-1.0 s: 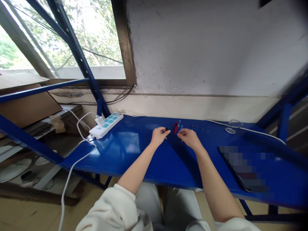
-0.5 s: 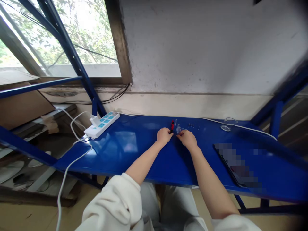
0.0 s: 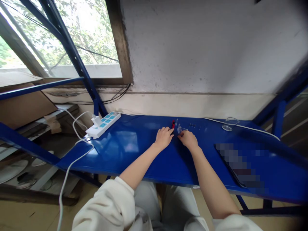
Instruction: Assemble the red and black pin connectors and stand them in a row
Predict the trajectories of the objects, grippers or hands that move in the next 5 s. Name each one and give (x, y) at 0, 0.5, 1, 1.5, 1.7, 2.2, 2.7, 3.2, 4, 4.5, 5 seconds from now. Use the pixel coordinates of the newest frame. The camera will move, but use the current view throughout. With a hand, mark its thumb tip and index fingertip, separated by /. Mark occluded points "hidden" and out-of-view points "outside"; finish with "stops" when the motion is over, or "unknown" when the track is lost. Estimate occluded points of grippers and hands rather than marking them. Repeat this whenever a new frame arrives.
black connector sleeve: (164, 128) (156, 123) (156, 124) (157, 126) (155, 124) (160, 128) (159, 128) (144, 125) stops
left hand: (173, 134)/(174, 129) (154, 122)/(153, 122) (153, 124)/(153, 124) (154, 125)/(154, 124) (155, 125)/(156, 122) (159, 127)/(160, 126) (160, 127)/(159, 124) (147, 125)/(146, 126) (144, 129)/(143, 129) (144, 129)/(140, 125) (169, 133)/(172, 125)
right hand: (179, 136)/(180, 137) (172, 126)/(172, 127) (163, 131)/(164, 133) (163, 132)/(165, 133) (164, 132)/(165, 133) (164, 131)/(164, 132) (162, 131)/(163, 131) (162, 131)/(162, 129) (189, 123)/(189, 122) (184, 131)/(183, 127) (182, 130)/(182, 128)

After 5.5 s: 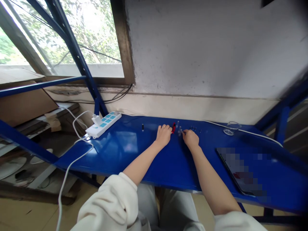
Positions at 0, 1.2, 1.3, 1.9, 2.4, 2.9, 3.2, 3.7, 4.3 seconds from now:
red connector sleeve: (173, 130) (160, 129) (160, 128) (160, 128) (162, 128) (163, 129) stops
clear plastic pin insert: (182, 132) (167, 129) (168, 128) (167, 127) (168, 129) stops
left hand: (171, 132)/(173, 131) (159, 129)/(158, 128) (159, 129)/(158, 128) (158, 128)/(158, 128) (159, 128)/(159, 128) (159, 128)/(160, 129) (160, 129)/(160, 130) (159, 128)/(159, 130) (161, 129)/(162, 129)
right hand: (183, 133)/(183, 133) (172, 129)/(172, 128) (173, 128)/(173, 128) (173, 128)/(173, 128) (171, 129)/(172, 129) stops

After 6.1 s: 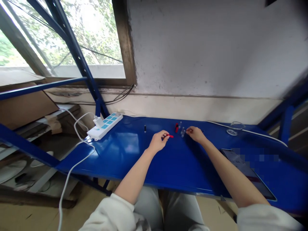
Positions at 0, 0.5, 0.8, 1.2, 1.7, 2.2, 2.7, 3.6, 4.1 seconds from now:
red connector sleeve: (171, 137) (171, 136) (170, 135) (169, 135) (170, 133) (171, 133) (171, 134) (163, 123) (150, 128)
left hand: (169, 137)/(169, 135) (168, 136)/(169, 135) (168, 135)/(168, 134) (168, 134)/(167, 134) (169, 134)/(166, 133) (169, 134)/(167, 133) (169, 135)/(167, 134) (163, 123)/(164, 122) (149, 126)/(151, 126)
right hand: (187, 132)/(186, 132) (185, 131)/(183, 130) (188, 133)/(185, 131) (183, 139)/(185, 137) (181, 137)/(183, 137) (175, 140)/(175, 141) (177, 139)/(177, 140) (174, 136)/(173, 133) (174, 137)/(172, 134)

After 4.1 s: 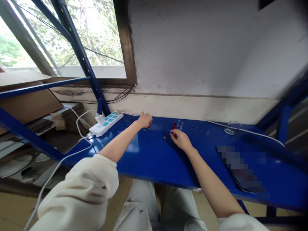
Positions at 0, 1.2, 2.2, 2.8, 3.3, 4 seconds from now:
red connector sleeve: (175, 127) (175, 127) (175, 127) (175, 126) (166, 128) (169, 129)
left hand: (148, 124)/(150, 124) (146, 124)/(148, 125) (161, 123)/(165, 117) (172, 129)/(175, 127) (164, 129)/(164, 127) (166, 129)/(166, 129)
right hand: (172, 134)/(170, 132) (172, 134)/(170, 132) (185, 131)/(186, 132) (181, 133)/(182, 131) (179, 132)/(180, 132) (174, 133)/(175, 135)

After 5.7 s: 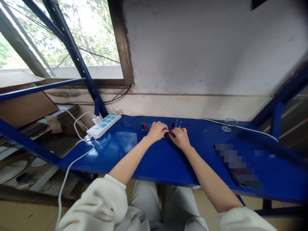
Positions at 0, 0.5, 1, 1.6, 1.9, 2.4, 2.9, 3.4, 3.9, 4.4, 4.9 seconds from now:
red connector sleeve: (169, 132) (149, 126) stops
black connector sleeve: hidden hidden hidden hidden hidden hidden hidden (175, 128) (168, 127) (164, 130) (163, 128)
clear plastic pin insert: hidden hidden hidden hidden hidden hidden hidden hidden (177, 126) (177, 128) (171, 128)
left hand: (167, 129)/(168, 130) (149, 124)/(149, 124) (148, 124)/(149, 125) (148, 125)/(149, 125) (149, 126)/(150, 124) (165, 127)/(168, 122) (171, 131)/(175, 122) (174, 126)/(174, 125) (168, 128)/(168, 128) (163, 130)/(161, 131) (160, 129)/(160, 129)
right hand: (170, 133)/(171, 133) (170, 134)/(168, 133) (171, 133)/(169, 134) (171, 133)/(169, 133) (171, 133)/(169, 133) (178, 131)/(177, 131) (177, 132)/(178, 129) (176, 131)/(177, 128) (175, 131)/(177, 127) (177, 130)/(176, 127) (176, 127)/(175, 128)

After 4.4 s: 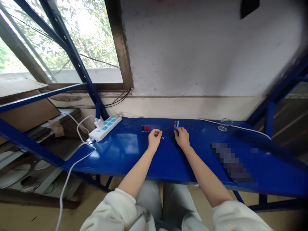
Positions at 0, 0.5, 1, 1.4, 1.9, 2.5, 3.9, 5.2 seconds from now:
black connector sleeve: (163, 132) (162, 130) (163, 130) (166, 129) (166, 129) (163, 128) (151, 127) (151, 127)
red connector sleeve: (172, 124) (172, 124) (172, 124) (172, 124) (172, 124) (172, 124) (172, 124) (165, 127)
clear plastic pin insert: (176, 129) (169, 129) (169, 129) (169, 129) hidden hidden hidden hidden
left hand: (162, 131)/(160, 132) (159, 130)/(159, 130) (160, 130)/(160, 128) (164, 133)/(165, 128) (163, 134)/(165, 127) (150, 129)/(153, 127) (167, 131)/(171, 125) (161, 128)/(161, 128)
right hand: (176, 130)/(175, 128) (174, 129)/(174, 129) (172, 129)/(173, 130) (171, 131)/(171, 130) (169, 133)/(168, 131) (162, 131)/(163, 132) (174, 130)/(175, 130) (169, 132)/(170, 133)

